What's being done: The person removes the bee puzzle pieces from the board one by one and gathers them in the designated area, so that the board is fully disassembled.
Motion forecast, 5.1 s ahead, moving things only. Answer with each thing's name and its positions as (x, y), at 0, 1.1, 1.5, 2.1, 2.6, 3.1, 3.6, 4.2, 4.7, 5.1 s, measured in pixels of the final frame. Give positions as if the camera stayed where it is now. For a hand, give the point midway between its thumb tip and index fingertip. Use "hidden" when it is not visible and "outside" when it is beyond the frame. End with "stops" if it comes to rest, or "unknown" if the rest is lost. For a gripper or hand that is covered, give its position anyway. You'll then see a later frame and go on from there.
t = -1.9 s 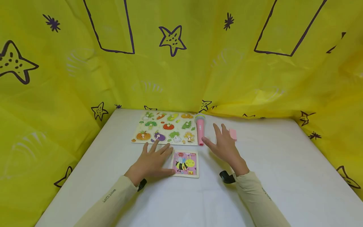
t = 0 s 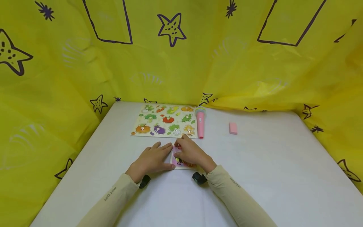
pink corner jigsaw piece: (177, 149) (175, 148) (179, 146) (202, 142) (218, 140) (229, 142) (235, 143) stops
right hand: (177, 152) (177, 146) (182, 144) (206, 139) (224, 138) (235, 139) (241, 141) (241, 143) (242, 140) (230, 136)

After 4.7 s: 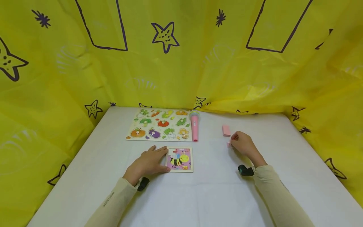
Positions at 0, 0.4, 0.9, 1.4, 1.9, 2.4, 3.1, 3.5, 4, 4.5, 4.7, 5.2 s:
right hand: (235, 141) (223, 138) (205, 138) (188, 145) (180, 151) (179, 153) (179, 154) (179, 154) (181, 152) (181, 149) (182, 148) (189, 146)

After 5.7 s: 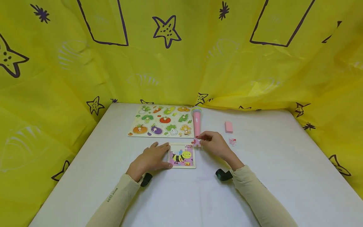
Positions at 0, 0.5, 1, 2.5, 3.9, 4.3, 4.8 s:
pink jigsaw piece with red heart: (196, 143) (208, 140) (223, 139) (243, 143) hidden (244, 144) (244, 144)
right hand: (202, 141) (214, 139) (228, 137) (248, 142) (232, 134) (205, 138) (190, 149)

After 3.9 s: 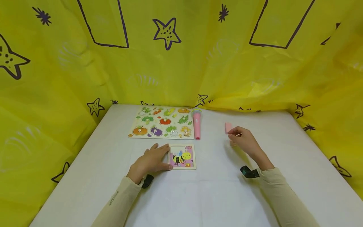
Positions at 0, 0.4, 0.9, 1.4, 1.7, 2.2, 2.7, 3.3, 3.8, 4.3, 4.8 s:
pink and yellow corner jigsaw piece: (189, 150) (189, 150) (189, 150) (188, 151) (189, 151) (188, 150) (189, 146) (197, 140) (211, 133) (235, 137) (251, 142)
right hand: (232, 135) (205, 139) (190, 151) (189, 154) (189, 154) (190, 152) (193, 145) (201, 140) (214, 133) (239, 135) (256, 140)

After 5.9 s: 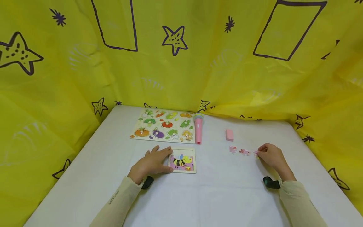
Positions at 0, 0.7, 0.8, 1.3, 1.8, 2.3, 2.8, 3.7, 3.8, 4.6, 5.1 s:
jigsaw piece with striped bee tail: (175, 161) (175, 161) (175, 161) (175, 161) (174, 159) (174, 159) (174, 157) (180, 156) (183, 156) (210, 152) (225, 149)
right hand: (262, 152) (228, 143) (221, 143) (192, 148) (175, 157) (175, 160) (176, 157) (183, 154) (187, 154) (214, 151) (229, 148)

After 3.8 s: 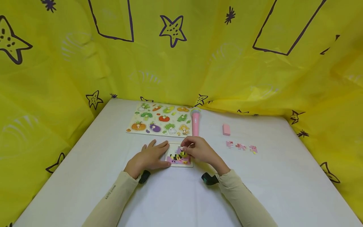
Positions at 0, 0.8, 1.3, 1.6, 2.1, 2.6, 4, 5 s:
jigsaw piece with striped bee tail: (181, 151) (208, 147) (223, 144) (228, 145) (231, 148) (233, 153) hidden (232, 153)
right hand: (184, 149) (211, 146) (226, 143) (232, 143) (236, 148) (236, 152) (219, 146) (185, 152)

